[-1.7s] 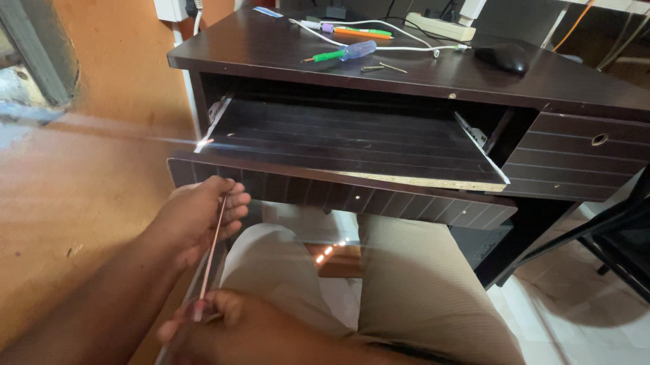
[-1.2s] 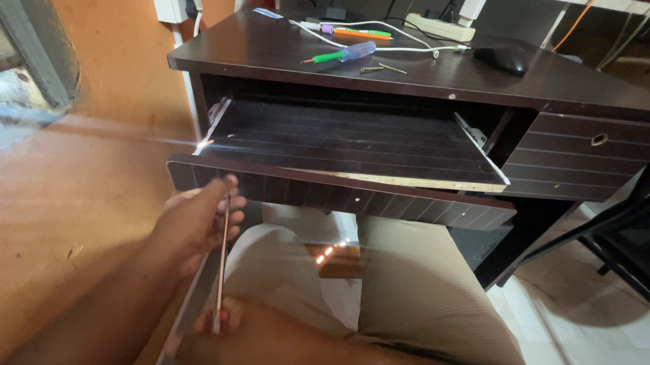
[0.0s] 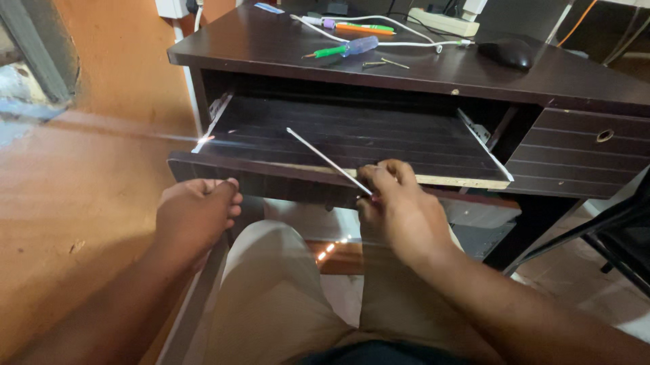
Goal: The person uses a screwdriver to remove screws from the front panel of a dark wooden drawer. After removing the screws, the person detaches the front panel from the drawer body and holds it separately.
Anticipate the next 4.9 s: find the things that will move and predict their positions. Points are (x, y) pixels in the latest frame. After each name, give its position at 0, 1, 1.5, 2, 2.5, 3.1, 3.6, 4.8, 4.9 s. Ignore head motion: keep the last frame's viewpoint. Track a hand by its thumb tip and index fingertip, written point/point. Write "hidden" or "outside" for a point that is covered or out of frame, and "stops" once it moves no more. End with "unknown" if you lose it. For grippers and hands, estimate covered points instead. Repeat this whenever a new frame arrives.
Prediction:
pink-handled screwdriver: (361, 188) (417, 227) (413, 221) (428, 241) (455, 245) (463, 250) (465, 249) (499, 243) (516, 246)
dark striped drawer front panel: (343, 190) (346, 194) (345, 199) (352, 215) (376, 213) (379, 215) (380, 215) (366, 202) (357, 200)
long metal screw: hidden hidden hidden (242, 204) (267, 116) (300, 41) (308, 55) (320, 47) (320, 47)
left hand: (234, 179)/(238, 194) (227, 186)/(239, 196) (224, 189)/(238, 196) (234, 208)/(248, 229) (257, 150)/(258, 182) (291, 50)/(269, 40) (299, 46)/(272, 42) (256, 186)/(295, 192) (246, 181)/(285, 188)
right hand: (360, 203)/(361, 167) (421, 181)/(395, 206) (396, 182)/(383, 207) (419, 199)/(401, 219) (451, 197)/(429, 206) (458, 199)/(433, 213) (458, 197)/(434, 212) (497, 203)/(467, 214) (522, 201)/(488, 221)

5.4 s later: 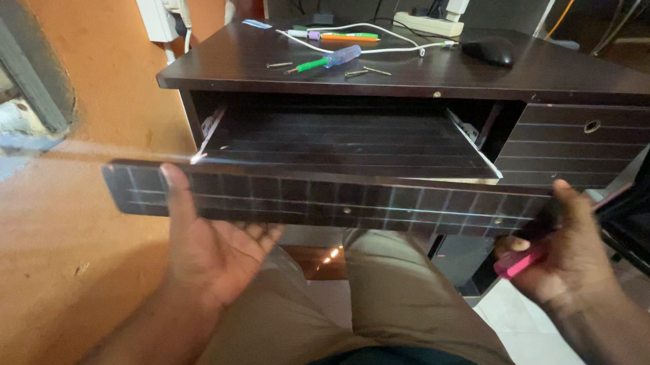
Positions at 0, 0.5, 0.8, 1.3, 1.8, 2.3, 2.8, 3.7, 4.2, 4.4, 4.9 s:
pink-handled screwdriver: (543, 246) (557, 246) (550, 229) (526, 315) (521, 317) (517, 298) (512, 281) (527, 277) (535, 296) (533, 290) (524, 289)
dark striped drawer front panel: (340, 203) (367, 221) (357, 225) (355, 259) (344, 273) (327, 244) (317, 234) (355, 247) (370, 290) (368, 293) (361, 300)
left hand: (162, 168)/(243, 165) (167, 193)/(209, 197) (145, 214)/(194, 211) (186, 217)/(228, 215) (167, 227)/(211, 231) (174, 189)/(203, 199) (162, 190)/(204, 191) (168, 205)/(194, 222) (253, 159)/(264, 181) (266, 165)/(275, 183) (276, 173)/(287, 186)
right hand: (559, 178)/(522, 197) (593, 208)/(556, 211) (556, 188)/(534, 196) (510, 220)/(499, 228) (510, 239)/(498, 252) (518, 246)/(504, 264) (525, 240)/(509, 263) (522, 227)/(511, 253) (510, 255)/(518, 269) (506, 251)/(506, 268) (498, 254)/(499, 268)

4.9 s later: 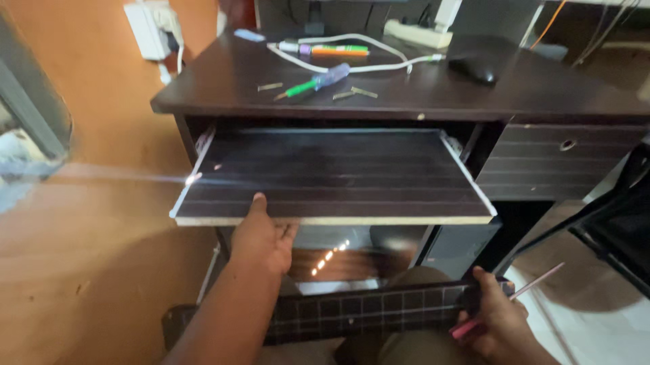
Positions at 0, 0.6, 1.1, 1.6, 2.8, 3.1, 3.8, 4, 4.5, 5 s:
pink-handled screwdriver: (503, 302) (515, 293) (507, 286) (515, 303) (354, 82) (421, 120) (546, 282) (534, 276) (521, 282) (514, 279)
dark striped drawer front panel: (347, 314) (354, 301) (338, 281) (335, 263) (328, 263) (325, 261) (359, 255) (349, 261) stops
long metal screw: (365, 92) (365, 92) (365, 92) (365, 92) hidden hidden (510, 236) (488, 238) (474, 247) (475, 243)
left hand: (258, 197)/(270, 206) (263, 224)/(277, 233) (297, 268)/(298, 273) (291, 261)/(292, 261) (287, 255)/(292, 250) (285, 248)/(293, 253) (311, 245)/(327, 273) (307, 248)/(323, 266) (310, 250)/(322, 269) (314, 249)/(323, 272)
right hand: (478, 268)/(480, 280) (489, 256)/(479, 270) (495, 253)/(486, 263) (511, 270)/(490, 263) (344, 95)/(363, 97) (379, 72)/(395, 80) (531, 254)/(526, 249) (509, 257)/(500, 251) (494, 261)/(487, 259) (487, 254)/(484, 256)

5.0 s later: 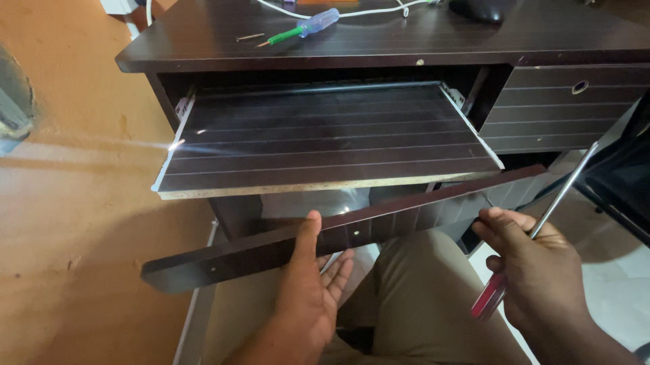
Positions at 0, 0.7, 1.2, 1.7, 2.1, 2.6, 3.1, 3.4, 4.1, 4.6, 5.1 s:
pink-handled screwdriver: (528, 239) (480, 247) (486, 243) (485, 237) (485, 235) (468, 245) (463, 245) (462, 245) (471, 242) (479, 243) (488, 241)
dark striped drawer front panel: (350, 229) (340, 223) (349, 215) (341, 210) (339, 199) (331, 204) (329, 211) (332, 210) (335, 212) (341, 212) (352, 209)
long metal screw: (490, 202) (469, 206) (480, 205) (475, 199) (471, 197) (457, 201) (453, 205) (456, 205) (460, 205) (468, 206) (480, 205)
left hand: (313, 215)/(324, 238) (313, 215)/(317, 220) (318, 215)/(311, 211) (311, 206)/(307, 205) (295, 185)/(307, 202) (281, 192)/(289, 211) (275, 199)/(288, 209) (277, 197)/(289, 206) (282, 196)/(292, 210) (288, 192)/(305, 207) (299, 192)/(318, 207)
right hand: (499, 214)/(496, 216) (466, 215)/(464, 216) (479, 215)/(475, 213) (477, 208)/(473, 209) (478, 204)/(469, 209) (462, 212)/(457, 215) (455, 215)/(448, 211) (457, 213)/(451, 212) (465, 214)/(453, 211) (471, 214)/(465, 212) (484, 212)/(479, 213)

